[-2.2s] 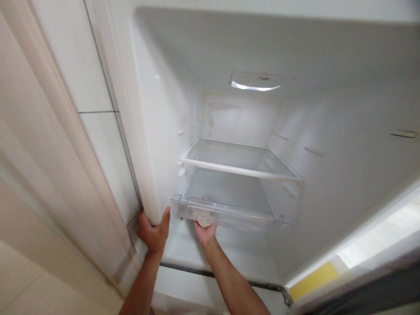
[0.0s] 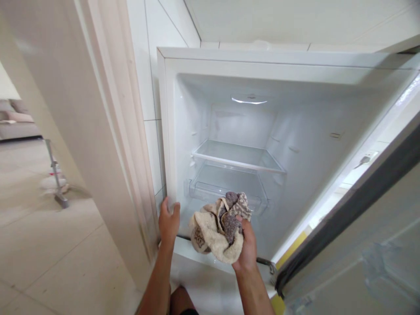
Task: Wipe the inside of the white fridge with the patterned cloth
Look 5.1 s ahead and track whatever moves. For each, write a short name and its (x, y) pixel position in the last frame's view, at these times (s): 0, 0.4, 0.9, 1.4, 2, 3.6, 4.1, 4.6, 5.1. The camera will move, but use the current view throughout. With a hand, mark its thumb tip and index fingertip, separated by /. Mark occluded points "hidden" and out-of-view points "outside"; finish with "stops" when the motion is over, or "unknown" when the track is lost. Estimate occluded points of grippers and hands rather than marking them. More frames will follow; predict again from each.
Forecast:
patterned beige and brown cloth: (220, 226) (217, 211) (205, 217) (192, 215) (186, 184) (221, 162) (249, 168) (251, 181) (240, 187)
left hand: (178, 202)/(172, 198) (193, 229)/(203, 226) (193, 229)/(199, 213) (205, 230)/(196, 213) (193, 186)/(180, 180) (224, 162)/(220, 158) (254, 170)/(249, 166) (251, 185)/(249, 179) (234, 193)/(238, 186)
right hand: (236, 215)/(230, 217) (236, 196)/(228, 197) (209, 209)/(209, 201) (223, 219)/(194, 211) (235, 220)/(233, 219) unknown

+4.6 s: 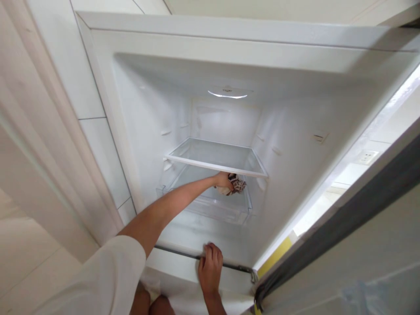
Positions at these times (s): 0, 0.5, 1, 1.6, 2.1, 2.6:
patterned beige and brown cloth: (234, 185) (221, 192) (192, 183) (197, 177) (212, 174) (234, 182)
left hand: (233, 189)/(232, 182) (214, 199)/(219, 191) (191, 184)/(190, 177) (196, 178)/(193, 171) (215, 177)/(213, 173) (236, 187)/(235, 183)
right hand: (208, 258)/(203, 246) (208, 233)/(211, 228) (211, 211)/(208, 216) (215, 207)/(209, 212) stops

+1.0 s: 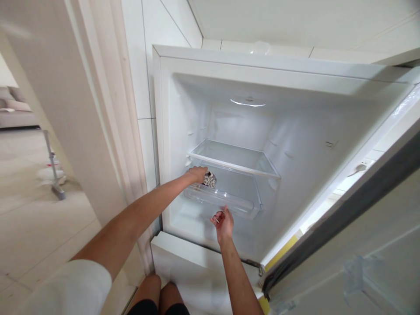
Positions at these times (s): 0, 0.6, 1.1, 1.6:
patterned beige and brown cloth: (207, 179) (211, 175) (225, 173) (245, 182)
left hand: (206, 180)/(206, 174) (210, 176)/(208, 170) (228, 176)/(226, 172) (247, 187)/(246, 183)

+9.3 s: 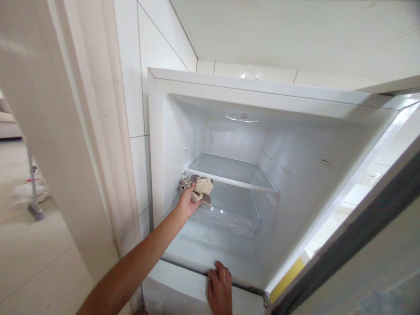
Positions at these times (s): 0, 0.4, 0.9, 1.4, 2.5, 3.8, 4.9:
patterned beige and brown cloth: hidden (192, 198) (197, 198) (210, 213) (237, 240) (239, 231) (242, 166)
right hand: (217, 280)/(209, 275) (216, 280)/(208, 275) (222, 271)/(225, 253) (210, 245)/(224, 209) (247, 239)/(257, 219) (241, 226)/(250, 215) (238, 158)/(241, 153)

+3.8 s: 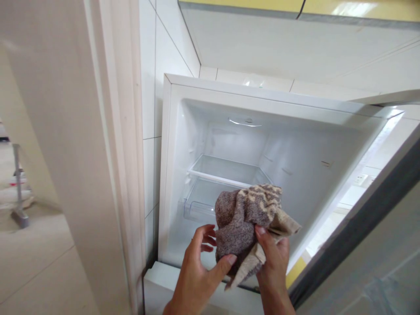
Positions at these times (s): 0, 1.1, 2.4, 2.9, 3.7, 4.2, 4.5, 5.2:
patterned beige and brown cloth: (251, 229) (243, 168) (209, 178) (260, 184) (251, 167) (242, 151) (224, 135) (205, 141)
left hand: (228, 253)/(218, 232) (171, 174)/(160, 165) (179, 178)/(158, 172) (179, 179)/(160, 172) (177, 179)/(160, 175) stops
right hand: (254, 224)/(259, 214) (240, 161)/(242, 156) (199, 172)/(198, 167) (255, 173)/(259, 169) (246, 160)/(250, 160) (245, 143)/(251, 144) (228, 129)/(232, 125) (206, 131)/(207, 124)

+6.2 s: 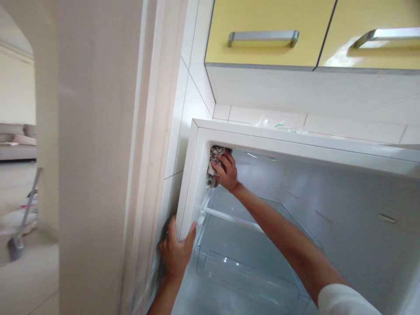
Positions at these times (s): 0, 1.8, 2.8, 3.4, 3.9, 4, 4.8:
patterned beige and brown cloth: (216, 164) (293, 172) (288, 195) (293, 202) (307, 230) (307, 233) (259, 237)
right hand: (213, 168)/(209, 164) (304, 166)/(314, 157) (290, 185)/(287, 177) (267, 199)/(272, 197) (278, 215)/(282, 211) (280, 217)/(283, 213) (261, 216)/(256, 205)

